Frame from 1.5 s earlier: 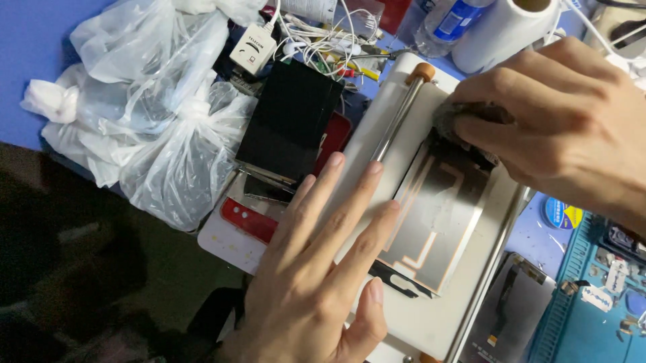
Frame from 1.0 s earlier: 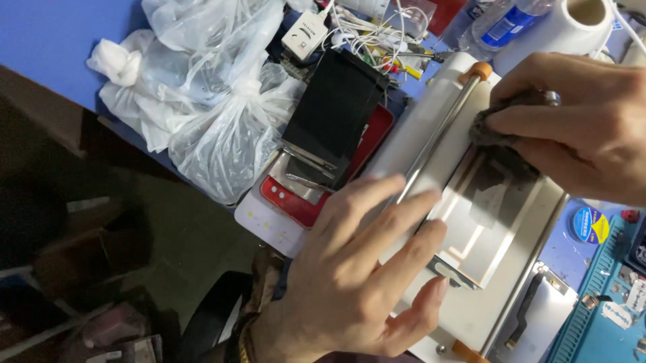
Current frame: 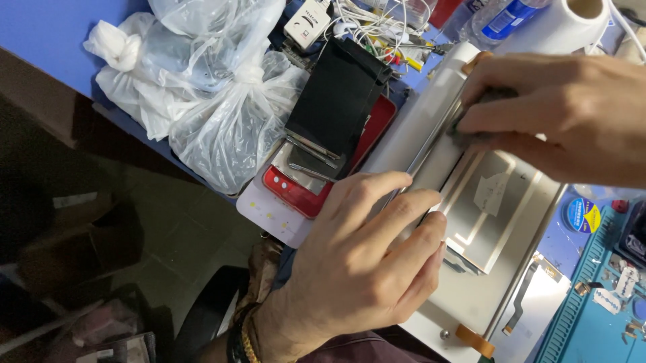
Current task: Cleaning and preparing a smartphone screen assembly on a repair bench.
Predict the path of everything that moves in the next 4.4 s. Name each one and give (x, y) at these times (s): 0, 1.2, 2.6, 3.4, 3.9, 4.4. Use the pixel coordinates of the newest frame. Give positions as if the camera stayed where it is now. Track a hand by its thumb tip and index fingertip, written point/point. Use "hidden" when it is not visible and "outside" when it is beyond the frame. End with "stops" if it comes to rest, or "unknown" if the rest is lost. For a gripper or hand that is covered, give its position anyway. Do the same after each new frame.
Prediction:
dark grey cleaning rag: (474, 119) hidden (475, 122) (467, 134) (461, 142) hidden
left hand: (438, 236)/(433, 222) (492, 319)/(440, 136) (489, 337)/(438, 133) (490, 333)/(436, 134) stops
right hand: (476, 137)/(463, 129) (459, 182)/(446, 173) (473, 134)/(471, 117) (444, 190)/(434, 180) (469, 168)/(455, 151) (438, 232)/(432, 218)

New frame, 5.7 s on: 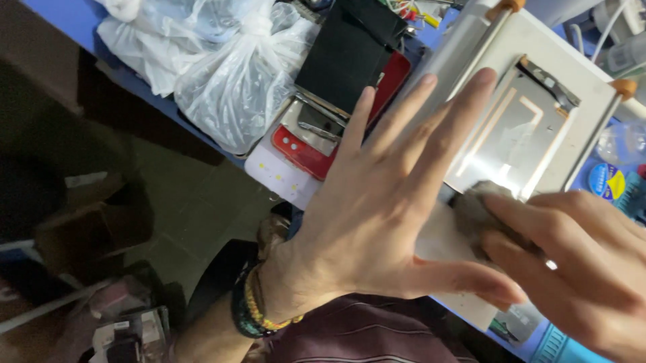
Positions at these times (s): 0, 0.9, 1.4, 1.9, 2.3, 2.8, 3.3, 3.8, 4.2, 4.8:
dark grey cleaning rag: (485, 214) (459, 206) (503, 211) (494, 220) (482, 216) (471, 192) (443, 193) (560, 246) (540, 252) (540, 202)
left hand: (506, 305)/(482, 85) (507, 301)/(495, 113) (521, 302)/(509, 142) (463, 184)/(489, 141) (473, 187)/(496, 136) (529, 291)/(502, 127) (504, 282)/(481, 132) (503, 275)/(476, 126) (503, 273)/(475, 127) (510, 268)/(475, 131)
right hand: (493, 258)/(489, 225) (484, 251)/(477, 215) (494, 250)/(504, 237) (498, 221)/(505, 227) (486, 217)/(506, 235) (476, 223)/(495, 218) (453, 212)/(453, 186) (574, 260)/(553, 240) (544, 258)/(545, 232) (564, 210)/(554, 204)

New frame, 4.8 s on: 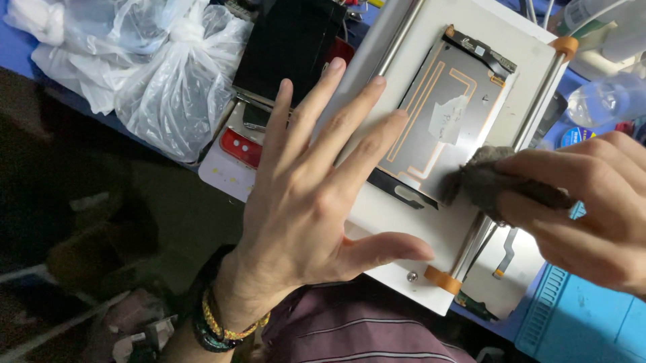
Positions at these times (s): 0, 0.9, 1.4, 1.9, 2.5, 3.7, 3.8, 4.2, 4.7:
dark grey cleaning rag: (490, 184) (502, 141) (479, 192) (615, 41) (556, 182) (553, 158) (487, 188) (472, 218) (634, 43)
left hand: (427, 266)/(401, 121) (437, 262)/(403, 116) (439, 270)/(407, 116) (442, 280)/(413, 121) (442, 280)/(414, 119) (442, 276)/(416, 123) (442, 273)/(415, 120) (446, 273)/(417, 117) (447, 276)/(415, 119)
right hand: (514, 189)/(504, 184) (516, 172)/(513, 152) (494, 187)/(469, 182) (604, 43)/(585, 28) (572, 153)/(564, 133) (566, 175)/(554, 174) (549, 193)/(521, 197) (526, 262)/(509, 227) (603, 80)/(580, 63)

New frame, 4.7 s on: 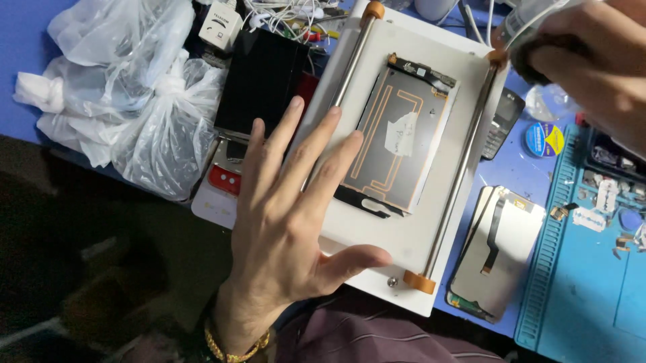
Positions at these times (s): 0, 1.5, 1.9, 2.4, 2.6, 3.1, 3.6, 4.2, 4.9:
dark grey cleaning rag: (535, 55) (484, 99) (480, 90) (451, 116) (444, 178) (435, 181) (461, 141) (549, 119) (454, 134)
left hand: (383, 271)/(359, 141) (385, 256)/(359, 136) (384, 256)/(358, 137) (382, 253)/(357, 137) (381, 257)/(358, 138) (390, 264)/(357, 140) (381, 279)/(356, 148) (379, 282)/(357, 149) (383, 287)/(359, 152)
right hand: (519, 87)/(498, 76) (489, 91)/(481, 93) (492, 105)/(477, 104) (478, 136)/(473, 123) (463, 183)/(464, 173) (459, 196)/(449, 195) (464, 157)/(462, 167) (547, 143)/(530, 116) (478, 157)/(467, 146)

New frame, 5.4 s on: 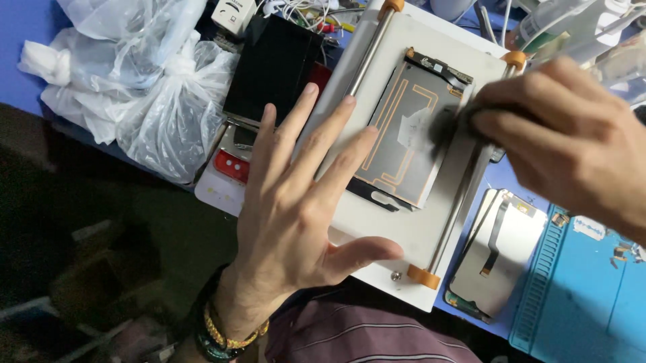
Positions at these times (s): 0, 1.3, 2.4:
dark grey cleaning rag: (480, 121) (534, 74) hidden
right hand: (499, 130)/(477, 129) (533, 91)/(512, 92) (471, 143)/(483, 151)

